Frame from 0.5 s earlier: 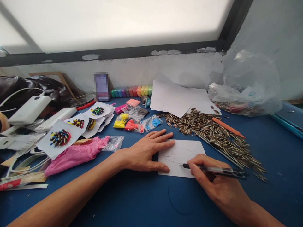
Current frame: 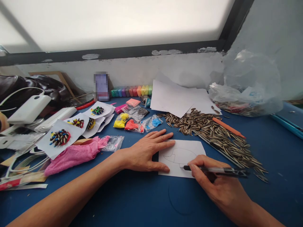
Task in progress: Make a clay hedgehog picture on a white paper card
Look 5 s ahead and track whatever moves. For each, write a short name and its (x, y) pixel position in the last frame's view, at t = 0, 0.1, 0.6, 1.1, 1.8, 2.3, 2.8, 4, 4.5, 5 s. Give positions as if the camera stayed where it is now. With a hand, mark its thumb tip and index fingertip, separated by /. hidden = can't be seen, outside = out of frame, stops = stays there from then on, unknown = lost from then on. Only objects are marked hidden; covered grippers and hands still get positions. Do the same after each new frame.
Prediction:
black pen: (215, 171) (215, 170) (215, 170) (215, 169) (215, 169) (215, 167) (228, 166) (222, 165) stops
right hand: (191, 164)/(190, 175) (191, 164)/(190, 175) (191, 163)/(190, 174) (192, 163)/(190, 174) (191, 162)/(191, 174) (192, 160)/(191, 172) (200, 157)/(200, 169) (197, 158)/(197, 169) (197, 158)/(199, 171) (197, 158)/(199, 171)

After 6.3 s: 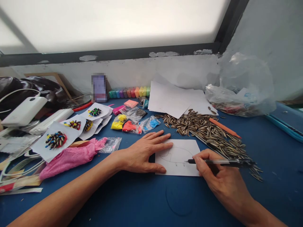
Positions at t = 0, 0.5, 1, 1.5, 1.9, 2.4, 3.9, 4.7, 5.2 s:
black pen: (220, 162) (234, 164) (231, 152) (219, 157) (209, 162) (207, 161) (222, 121) (237, 142) hidden
left hand: (167, 176)/(176, 144) (167, 176)/(176, 147) (163, 146)/(168, 141) (160, 143)/(167, 139) (163, 148)/(164, 144) (160, 141)/(165, 138) (160, 146)/(166, 148) stops
right hand: (196, 156)/(197, 168) (208, 146)/(200, 140) (217, 141)/(210, 130) (214, 148)/(201, 136) (203, 154)/(192, 142) (206, 156)/(192, 142) (223, 129)/(225, 134) (240, 128)/(216, 122) (222, 132)/(213, 123)

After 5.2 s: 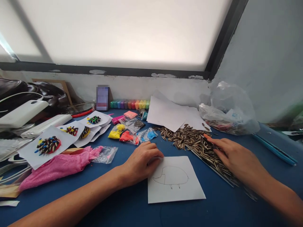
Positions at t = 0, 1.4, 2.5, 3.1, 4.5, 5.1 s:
small bag of yellow clay: (117, 131) (117, 131) (117, 131) (131, 122) (170, 164) (171, 166)
left hand: (157, 159)/(163, 161) (159, 159)/(162, 161) (138, 133)/(143, 125) (137, 121)/(137, 110) (189, 164)/(179, 163) (189, 158)/(182, 167)

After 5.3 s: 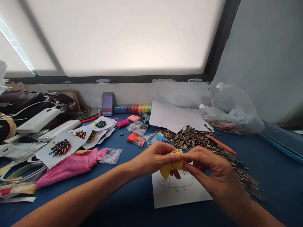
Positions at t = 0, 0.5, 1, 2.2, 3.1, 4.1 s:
small bag of yellow clay: (171, 163) (172, 162) (172, 166) (170, 156) (170, 165) (171, 157)
small piece of yellow clay: hidden hidden hidden (203, 151) (198, 150) (188, 151)
left hand: (190, 156)/(183, 166) (192, 158)/(185, 165) (193, 163)/(186, 168) (185, 149)/(181, 148) (183, 160)/(180, 157) (185, 145)/(181, 151)
right hand: (184, 163)/(177, 161) (185, 163)/(175, 162) (186, 164)/(180, 170) (199, 150)/(199, 155) (189, 151)/(193, 161) (188, 149)/(186, 156)

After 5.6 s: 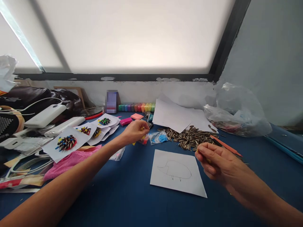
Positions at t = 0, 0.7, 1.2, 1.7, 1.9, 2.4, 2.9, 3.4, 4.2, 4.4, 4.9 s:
small piece of yellow clay: hidden hidden hidden (190, 160) (184, 156) (181, 150) (189, 151) (198, 153) (191, 157) (189, 158) (184, 160)
left hand: (151, 131)/(149, 133) (168, 159)/(165, 158) (170, 157)/(171, 157) (188, 160)/(183, 166) (183, 155)/(179, 160) (186, 150)/(186, 156) (183, 151)/(178, 157) (190, 154)/(184, 158) (199, 162)/(192, 167) (184, 146)/(176, 145) (190, 147)/(187, 163)
right hand: (198, 144)/(199, 161) (195, 149)/(194, 154) (196, 145)/(195, 157) (190, 155)/(188, 163) (190, 156)/(181, 154) (189, 156)/(180, 147) (194, 151)/(186, 152) (194, 155)/(195, 160) (187, 165)/(196, 166) (200, 163)/(197, 173) (186, 162)/(186, 160)

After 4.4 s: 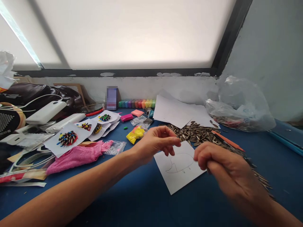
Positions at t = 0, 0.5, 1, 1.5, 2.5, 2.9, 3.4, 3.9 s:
white paper card with hedgehog outline: (180, 166) (180, 166) (180, 166) (183, 168) (183, 173) (182, 162) stops
small piece of yellow clay: (191, 152) (186, 154) (194, 151) (194, 148) (196, 147) (194, 149) hidden hidden
left hand: (185, 140)/(177, 139) (191, 141)/(189, 158) (171, 145)/(173, 140) (173, 153)/(171, 151) (173, 151)/(177, 151) (169, 146)/(171, 147) (170, 150)/(174, 148) (174, 176)/(186, 153)
right hand: (202, 157)/(199, 167) (188, 156)/(188, 154) (194, 151)/(193, 153) (195, 148)/(193, 151) (197, 147)/(195, 151) (194, 149)/(192, 153) (186, 163)/(184, 168) (184, 163)/(182, 169)

